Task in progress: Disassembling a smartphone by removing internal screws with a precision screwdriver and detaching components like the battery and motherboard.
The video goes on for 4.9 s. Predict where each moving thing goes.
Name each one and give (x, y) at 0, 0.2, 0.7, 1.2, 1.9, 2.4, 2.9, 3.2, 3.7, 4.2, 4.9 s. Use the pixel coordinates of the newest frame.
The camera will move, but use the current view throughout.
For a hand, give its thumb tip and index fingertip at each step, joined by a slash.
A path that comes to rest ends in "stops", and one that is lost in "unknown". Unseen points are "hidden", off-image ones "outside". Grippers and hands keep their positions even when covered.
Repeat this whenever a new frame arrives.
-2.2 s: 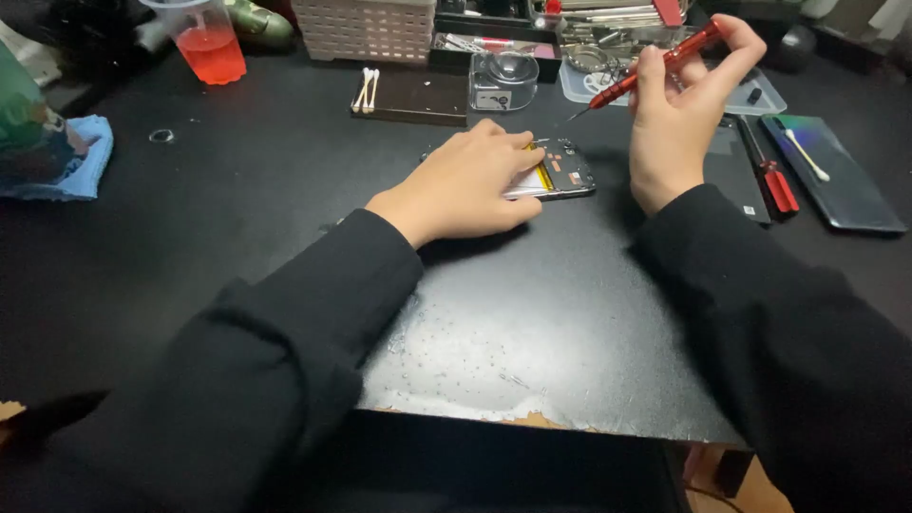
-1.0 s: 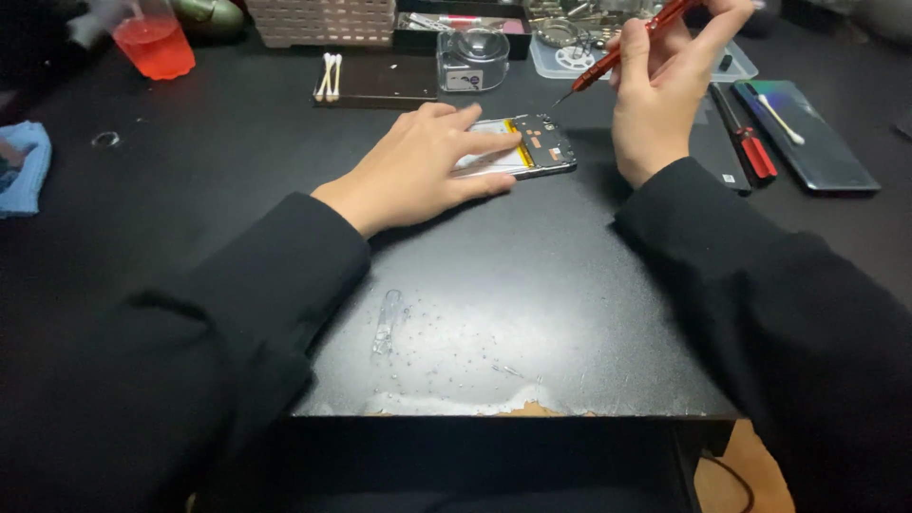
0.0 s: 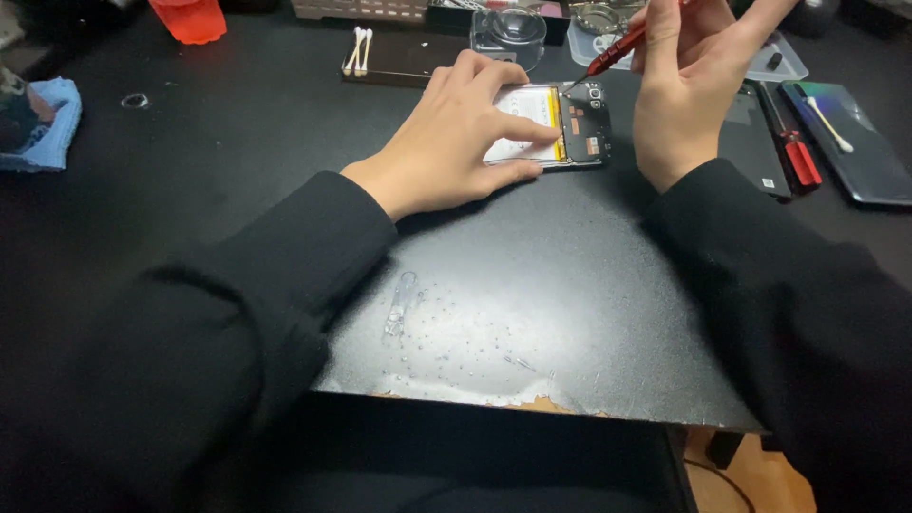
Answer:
opened smartphone with exposed battery: (527, 123) (527, 124) (515, 145) stops
red precision screwdriver: (628, 41) (622, 44) (588, 40) (581, 37) (589, 34) (588, 37) (590, 36) (596, 36) (594, 39) (649, 21) (634, 29)
right hand: outside outside (572, 32)/(610, 33) (566, 41)/(594, 34) (574, 36)/outside (575, 48)/outside (573, 46)/outside (565, 46)/outside (590, 52)/outside (619, 34)/outside outside

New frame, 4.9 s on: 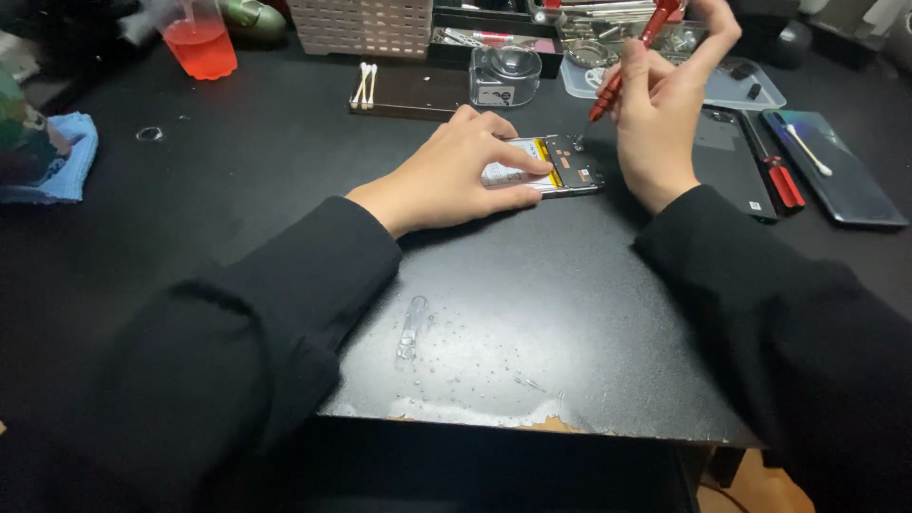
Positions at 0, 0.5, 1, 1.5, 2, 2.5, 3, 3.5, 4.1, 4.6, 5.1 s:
red precision screwdriver: (627, 68) (610, 67) (605, 65) (609, 68) (593, 66) (593, 65) (599, 66) (594, 68) (639, 70) (577, 130) (587, 127)
left hand: (539, 196)/(552, 176) (540, 198)/(552, 176) (540, 197)/(553, 175) (542, 198)/(554, 175) (540, 200)/(552, 176) (542, 198)/(554, 175) (542, 197)/(556, 174) (543, 199)/(556, 176) (545, 199)/(555, 178) (538, 201)/(538, 119) (540, 198)/(536, 114)
right hand: (634, 38)/(678, 10) (608, 46)/(649, 20) (599, 49)/(642, 19) (605, 50)/(647, 16) (580, 59)/(638, 1) (574, 65)/outside (592, 67)/outside (592, 76)/outside (626, 93)/(669, 15) (551, 140)/(563, 140) (557, 135)/(566, 152)

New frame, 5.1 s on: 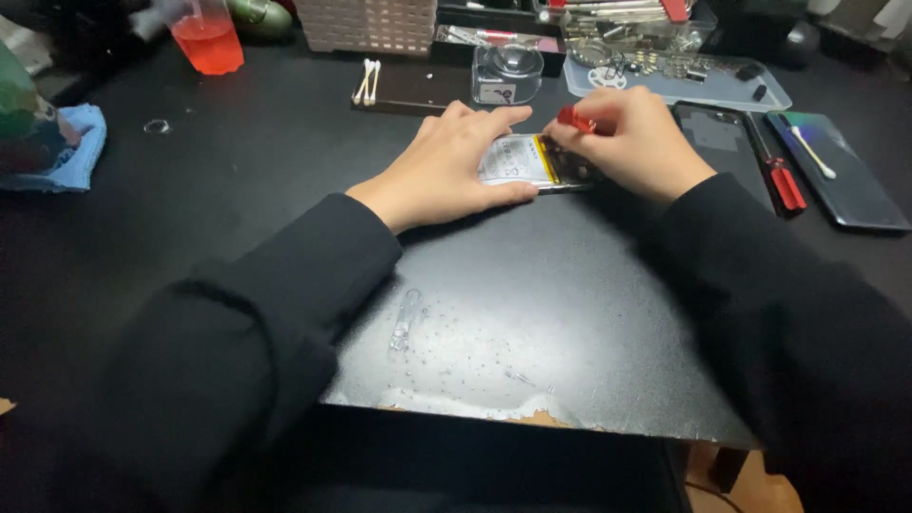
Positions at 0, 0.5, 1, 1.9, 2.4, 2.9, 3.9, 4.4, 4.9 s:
opened smartphone with exposed battery: (513, 161) (502, 146) (520, 119) (530, 85) (474, 84) (485, 159) (495, 166) stops
red precision screwdriver: (583, 124) (616, 79) (610, 146) (604, 144) hidden hidden (572, 90) (569, 94) (558, 84)
left hand: (534, 194)/(531, 110) (526, 196)/(513, 78) (544, 151)/(528, 65) (522, 85)/(540, 85) (443, 80)/(456, 54) (521, 157)/(496, 127) (524, 195)/(519, 151) stops
right hand: (553, 131)/(562, 149) (595, 84)/(575, 112) (576, 127)/(533, 144) (587, 114)/(548, 102) unknown

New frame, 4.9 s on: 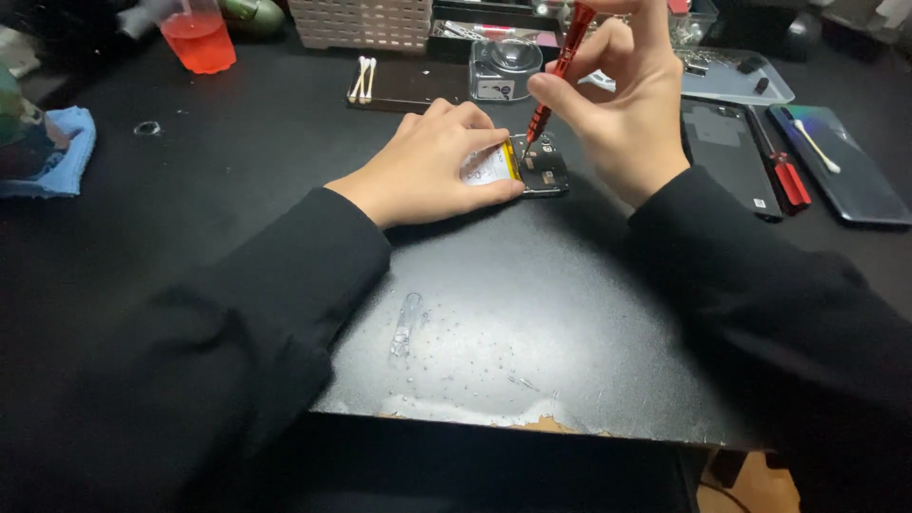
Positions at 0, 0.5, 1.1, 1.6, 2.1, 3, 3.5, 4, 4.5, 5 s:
right hand: (533, 78)/(584, 4) (532, 85)/(577, 3) (546, 77)/(571, 7) (555, 77)/outside (548, 75)/(571, 4) (556, 69)/outside (559, 67)/outside (552, 72)/outside (549, 81)/outside (554, 85)/outside

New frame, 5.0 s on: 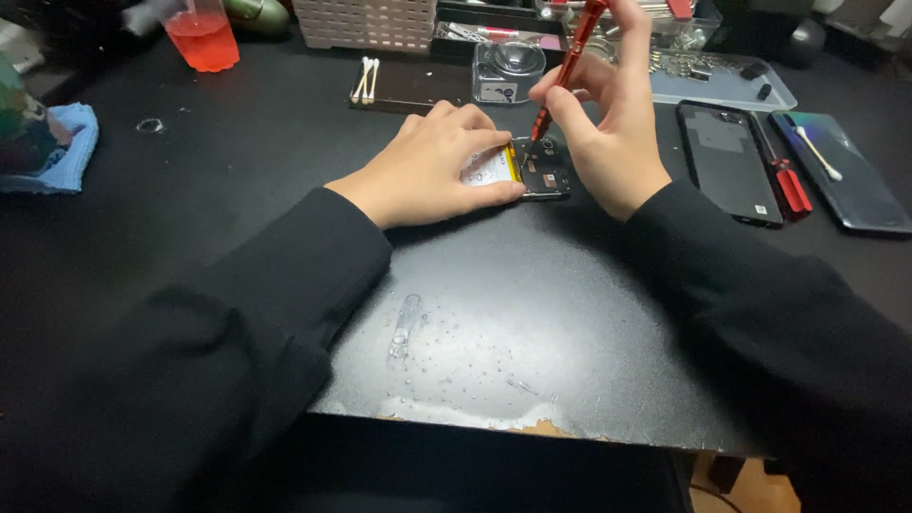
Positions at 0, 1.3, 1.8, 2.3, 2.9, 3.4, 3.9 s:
red precision screwdriver: (561, 77) (562, 75) (583, 89) (571, 99) (570, 91) (571, 94) (566, 87)
right hand: (558, 88)/(591, 1) (538, 91)/(597, 1) (570, 96)/(620, 15) (556, 105)/(600, 25) (536, 109)/(600, 25) (553, 91)/(604, 24) (553, 90)/(587, 13)

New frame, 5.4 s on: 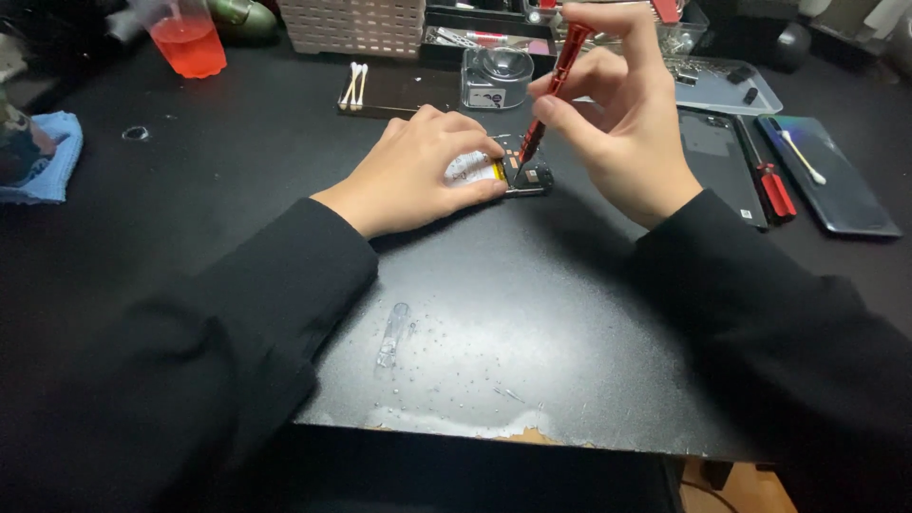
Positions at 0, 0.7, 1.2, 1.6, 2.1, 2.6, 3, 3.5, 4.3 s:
red precision screwdriver: (550, 100) (553, 100) (552, 101) (550, 103) (549, 103) (551, 102) (552, 104) (551, 103) (608, 131)
left hand: (505, 191)/(501, 165) (506, 191)/(502, 166) (505, 192)/(501, 166) (506, 192)/(502, 165) (506, 191)/(503, 166) (505, 190)/(503, 165) (505, 191)/(503, 166) (505, 190)/(503, 166) (489, 215)/(464, 103)
right hand: (537, 101)/(569, 23) (524, 109)/(572, 30) (541, 104)/(568, 31) (541, 102)/(567, 33) (537, 113)/(575, 30) (531, 109)/(594, 13) (532, 111)/(578, 38) (534, 111)/(580, 29) (585, 102)/(589, 87)

